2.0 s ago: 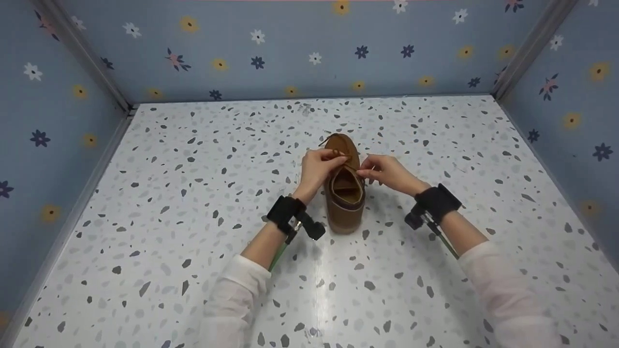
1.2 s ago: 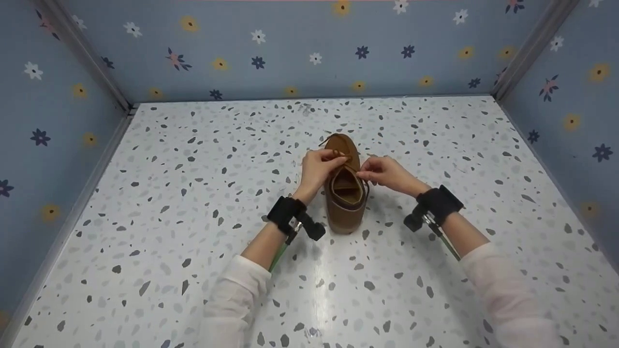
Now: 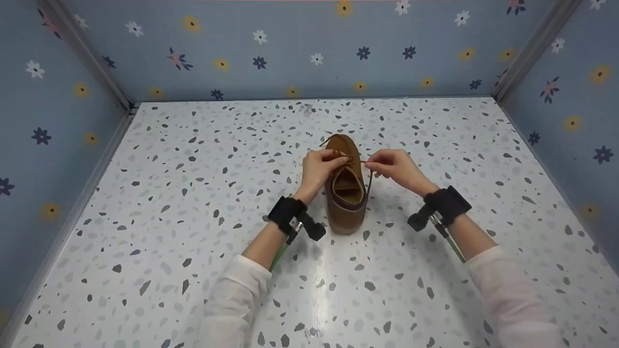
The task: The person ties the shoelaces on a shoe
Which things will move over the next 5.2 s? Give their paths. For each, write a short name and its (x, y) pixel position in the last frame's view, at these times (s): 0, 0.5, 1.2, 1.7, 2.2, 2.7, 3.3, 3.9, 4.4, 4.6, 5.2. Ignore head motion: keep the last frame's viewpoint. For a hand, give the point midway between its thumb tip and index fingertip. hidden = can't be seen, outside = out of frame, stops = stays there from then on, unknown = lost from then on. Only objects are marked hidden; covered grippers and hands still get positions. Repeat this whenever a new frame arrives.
right hand: (361, 161) (354, 156) (350, 162) (349, 160) (349, 158) (347, 160) (344, 156) (346, 152) stops

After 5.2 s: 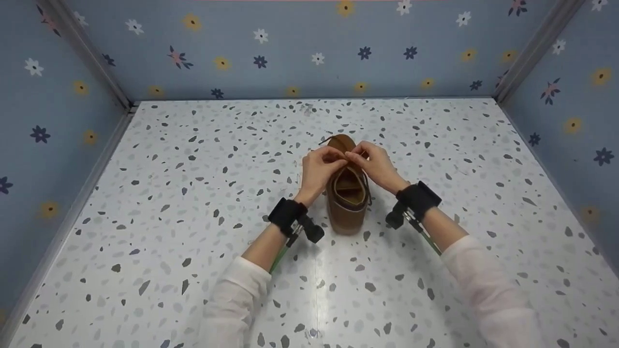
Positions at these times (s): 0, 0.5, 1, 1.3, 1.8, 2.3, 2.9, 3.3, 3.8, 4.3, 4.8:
left hand: (337, 152) (337, 153) (335, 154) (333, 150) (328, 150) (323, 156) (320, 165) (317, 163) (314, 168) (312, 178) (306, 176)
right hand: (343, 150) (346, 143) (341, 149) (343, 147) (348, 146) (352, 146) (353, 145) (354, 146) (357, 146) stops

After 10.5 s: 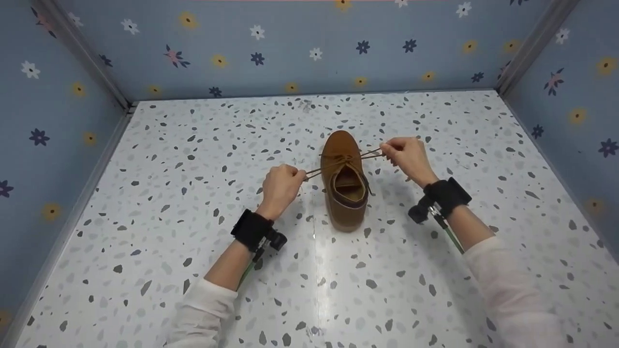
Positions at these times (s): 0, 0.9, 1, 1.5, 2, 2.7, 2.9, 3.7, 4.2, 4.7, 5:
left hand: (295, 175) (307, 178) (308, 179) (307, 179) (301, 185) (298, 183) (299, 182) (297, 182) (300, 176) (307, 178) (308, 175)

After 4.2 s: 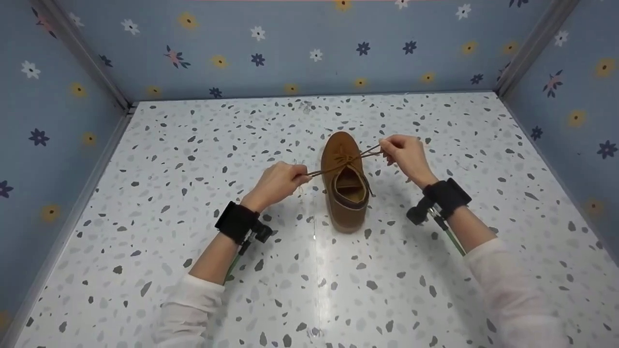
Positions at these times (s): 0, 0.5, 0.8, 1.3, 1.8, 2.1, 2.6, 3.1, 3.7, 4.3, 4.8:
left hand: (300, 177) (307, 179) (309, 177) (330, 156) (345, 154) (347, 156) (342, 157) (341, 157) (332, 158) (333, 161) (331, 163)
right hand: (377, 141) (373, 139) (375, 136) (354, 157) (355, 159) (366, 147) (354, 145) (346, 156) stops

